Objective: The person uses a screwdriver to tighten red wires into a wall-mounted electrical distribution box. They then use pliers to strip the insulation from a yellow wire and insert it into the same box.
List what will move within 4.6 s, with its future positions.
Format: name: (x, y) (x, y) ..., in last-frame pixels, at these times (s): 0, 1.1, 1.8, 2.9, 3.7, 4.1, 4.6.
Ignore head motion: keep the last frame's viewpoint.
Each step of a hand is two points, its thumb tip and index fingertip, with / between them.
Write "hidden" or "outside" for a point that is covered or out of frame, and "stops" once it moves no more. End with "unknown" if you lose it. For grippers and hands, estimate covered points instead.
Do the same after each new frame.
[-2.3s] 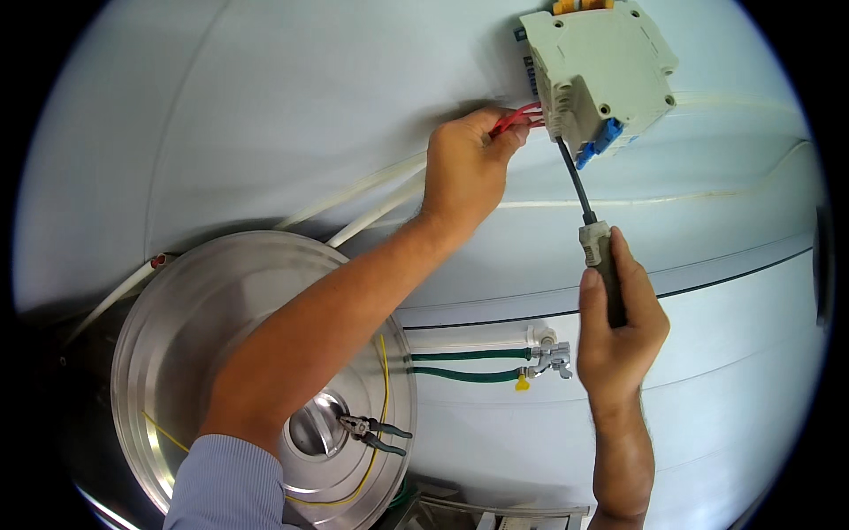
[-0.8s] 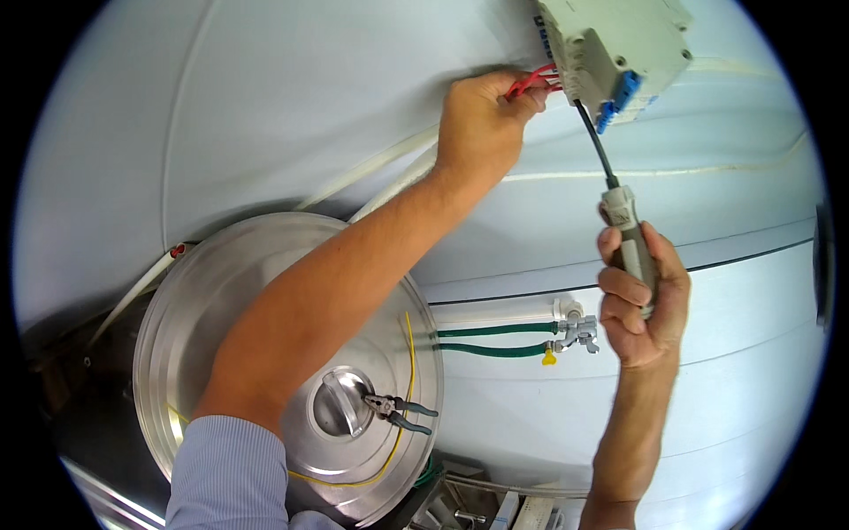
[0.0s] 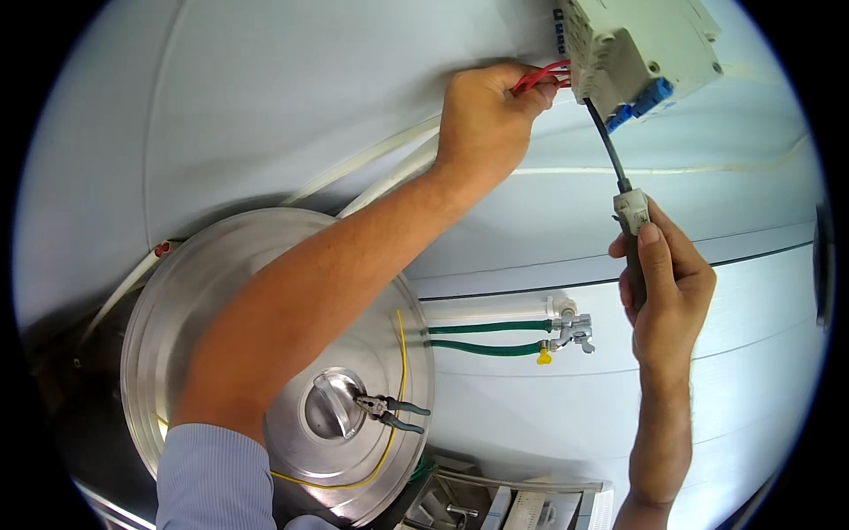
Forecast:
grey and olive handled screwdriver: (630, 205) (638, 203) (648, 201) (628, 211) (615, 191) (613, 202) (529, 329)
left hand: (545, 95)/(548, 93) (540, 96)/(543, 94) (539, 91)/(544, 94) (544, 95)/(545, 92) (630, 187)/(654, 217) (632, 178)/(629, 197) (520, 109)/(470, 50)
right hand: (650, 226)/(638, 199) (647, 228)/(641, 200) (655, 250)/(660, 200) (644, 236)/(630, 211) (604, 212)/(603, 186) (614, 209)/(606, 180) (550, 350)/(528, 316)

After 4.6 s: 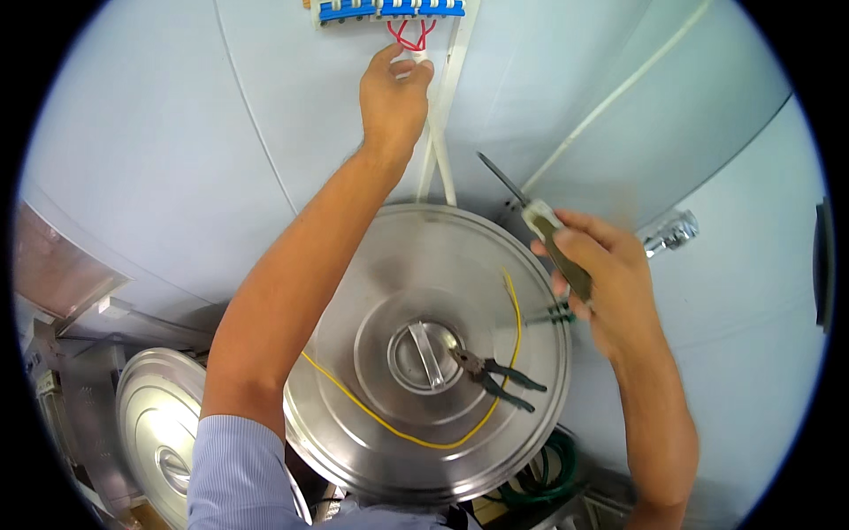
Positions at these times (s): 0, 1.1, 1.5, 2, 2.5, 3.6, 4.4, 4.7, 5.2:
grey and olive handled screwdriver: (540, 220) (499, 306) (516, 267) (486, 77) (478, 69) (471, 56) (470, 43) (481, 56) (476, 50)
left hand: (428, 58)/(397, 53) (399, 26)/(401, 46) (398, 28)/(401, 53) (406, 34)/(419, 59) (412, 61)/(425, 61) (419, 72)/(429, 57) (472, 44)/(502, 58) (461, 56)/(492, 73) (464, 44)/(497, 64)
right hand: (567, 236)/(554, 214) (519, 333)/(510, 298) (533, 307)/(530, 265) (496, 125)/(509, 78) (494, 118)/(503, 74) (506, 66)/(488, 65) (493, 90)/(524, 81) (500, 60)/(491, 94) (500, 73)/(508, 98)

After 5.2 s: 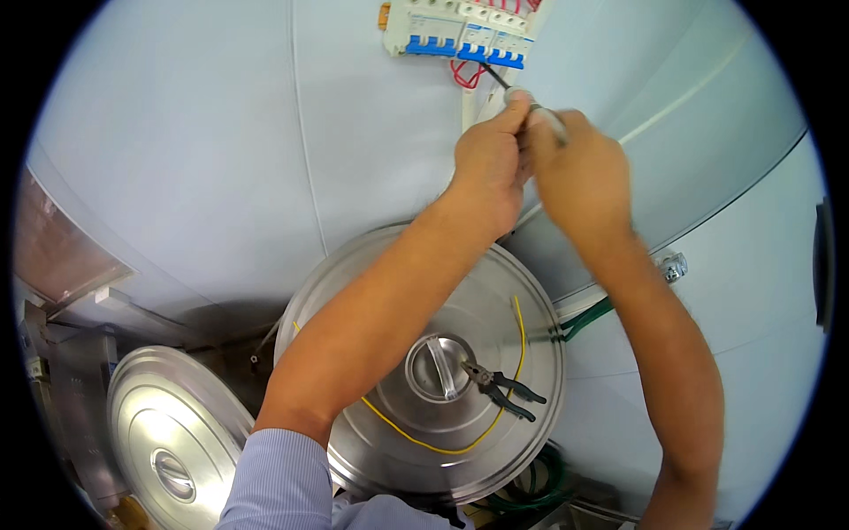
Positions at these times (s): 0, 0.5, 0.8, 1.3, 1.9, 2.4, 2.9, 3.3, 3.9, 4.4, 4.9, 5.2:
grey and olive handled screwdriver: (525, 102) (513, 85) (527, 100) (513, 91) (523, 95) (519, 99) (546, 108) (542, 100) (548, 95) (549, 94) (548, 114) (534, 106)
left hand: (515, 93)/(539, 115) (506, 81)/(544, 95) (524, 91)/(550, 103) (498, 79)/(544, 83) (518, 78)/(528, 89) (520, 84)/(529, 98) (540, 107)/(562, 120) (535, 101)/(570, 112) (532, 83)/(579, 90) (541, 77)/(567, 105) (544, 98)/(568, 120) (534, 95)/(561, 117)
right hand: (545, 127)/(547, 148) (544, 129)/(560, 123) (530, 119)/(550, 128) (512, 119)/(537, 116) (521, 112)/(527, 140) (522, 119)/(522, 141) (547, 137)/(558, 138) (553, 137)/(564, 118) (560, 121)/(576, 126) (552, 110)/(565, 127) (543, 131)/(555, 136) (536, 128)/(549, 123)

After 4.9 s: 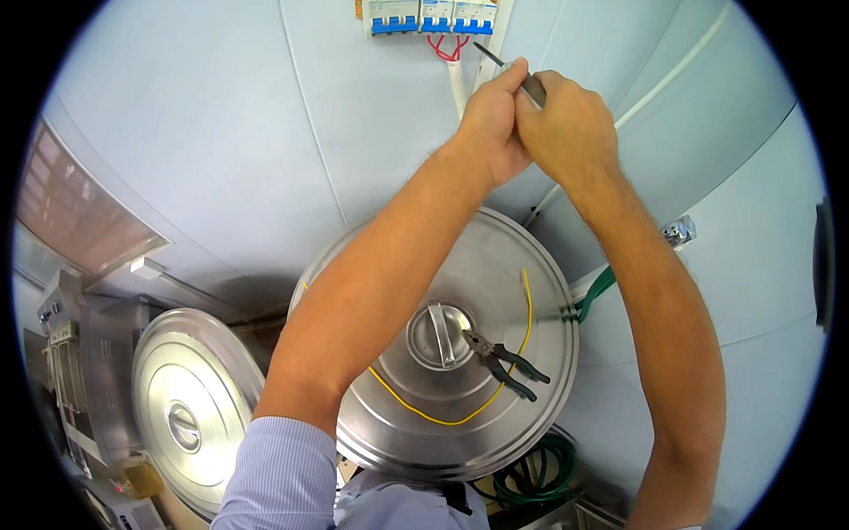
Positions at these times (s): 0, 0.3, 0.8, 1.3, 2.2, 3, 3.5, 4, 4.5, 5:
grey and olive handled screwdriver: (524, 78) (510, 72) (494, 52) (511, 59) (518, 62) (430, 518) (413, 522) (395, 491) (338, 475) (394, 451)
left hand: (518, 63)/(544, 81) (509, 62)/(537, 79) (487, 49)/(535, 49) (514, 51)/(539, 62) (502, 55)/(540, 72) (327, 408)/(358, 408) (378, 456)/(392, 445) (389, 443)/(393, 433) (355, 451)/(353, 425) (397, 438)/(386, 400)
right hand: (520, 94)/(539, 101) (513, 92)/(531, 88) (521, 90)/(525, 82) (516, 77)/(533, 89) (506, 91)/(521, 93) (419, 458)/(416, 445) (398, 494)/(391, 457) (423, 477)/(408, 469) (423, 467)/(417, 456) (454, 457)/(449, 444)

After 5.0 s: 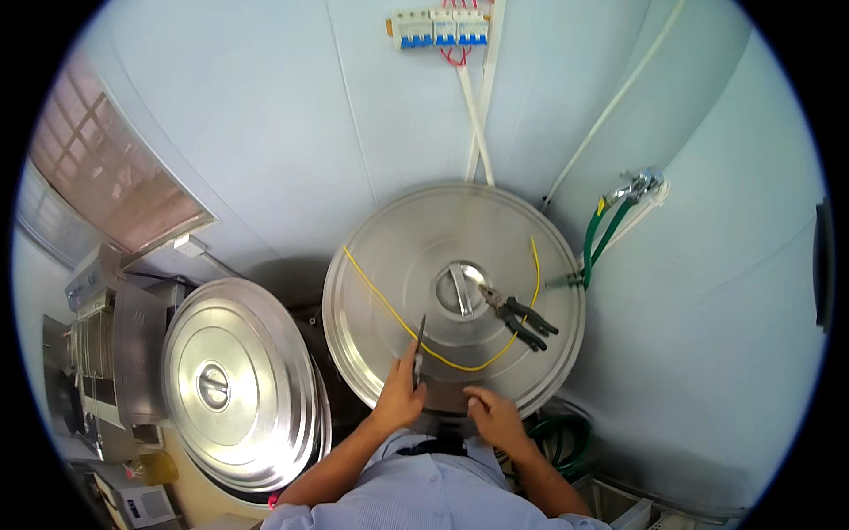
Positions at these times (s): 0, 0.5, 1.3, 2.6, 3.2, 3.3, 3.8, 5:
grey and olive handled screwdriver: (418, 360) (442, 296) (442, 306) (448, 318) stops
pliers with dark green handles: (509, 311) (509, 311) (509, 311) (562, 349) (549, 342) (534, 322) (513, 274) (484, 244)
yellow wire: (456, 367) (456, 367) (456, 367) (449, 361) (375, 386) (328, 439) (351, 479) (335, 386)
left hand: (421, 385)/(412, 344) (451, 328)/(449, 295) (439, 340)/(429, 313) (484, 369)/(486, 361) (379, 385)/(382, 370) (338, 429)/(338, 416) (352, 460)/(358, 449) (363, 369)/(366, 320)
right hand: (472, 403)/(468, 393) (504, 388)/(499, 376) (483, 395)/(480, 384) (538, 373)/(549, 349) (509, 375)/(513, 343) (498, 360)/(495, 316) (499, 330)/(462, 271) (442, 339)/(420, 245)

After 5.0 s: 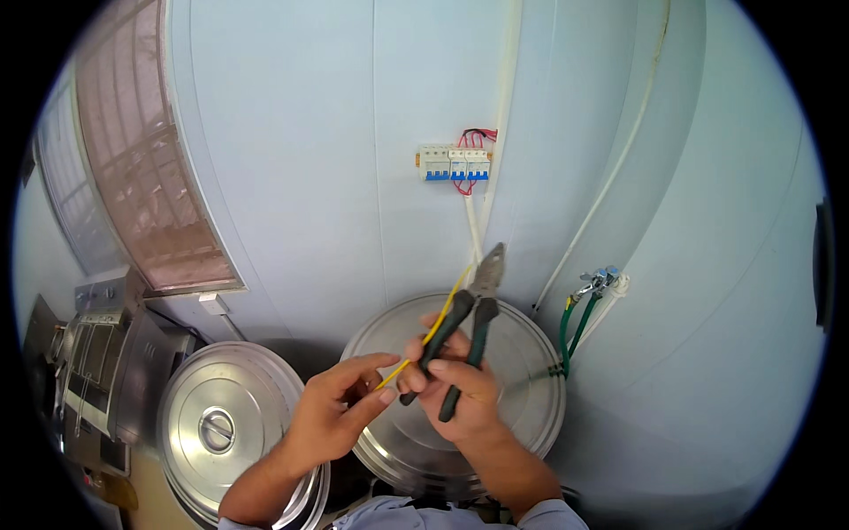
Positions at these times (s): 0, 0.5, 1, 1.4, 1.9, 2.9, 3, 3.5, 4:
pliers with dark green handles: (470, 315) (485, 346) (494, 339) (453, 306) (445, 314) (442, 317) (440, 316) (437, 321) (445, 324)
yellow wire: (378, 388) (354, 192) (432, 168) (394, 212) (389, 232) (385, 246) (392, 246) (407, 249) (407, 247)
left hand: (388, 394)/(392, 364) (361, 188)/(370, 182) (412, 171)/(423, 169) (390, 216)/(400, 215) (380, 238)/(394, 233) (390, 249)/(398, 250) (407, 249)/(409, 253) (414, 253)/(413, 255) (412, 249)/(416, 254)
right hand: (443, 369)/(432, 315) (468, 392)/(453, 350) (481, 379)/(470, 350) (450, 364)/(434, 325) (443, 362)/(432, 348) (438, 365)/(431, 350) (435, 364)/(430, 351) (438, 372)/(422, 347) (459, 373)/(421, 344)

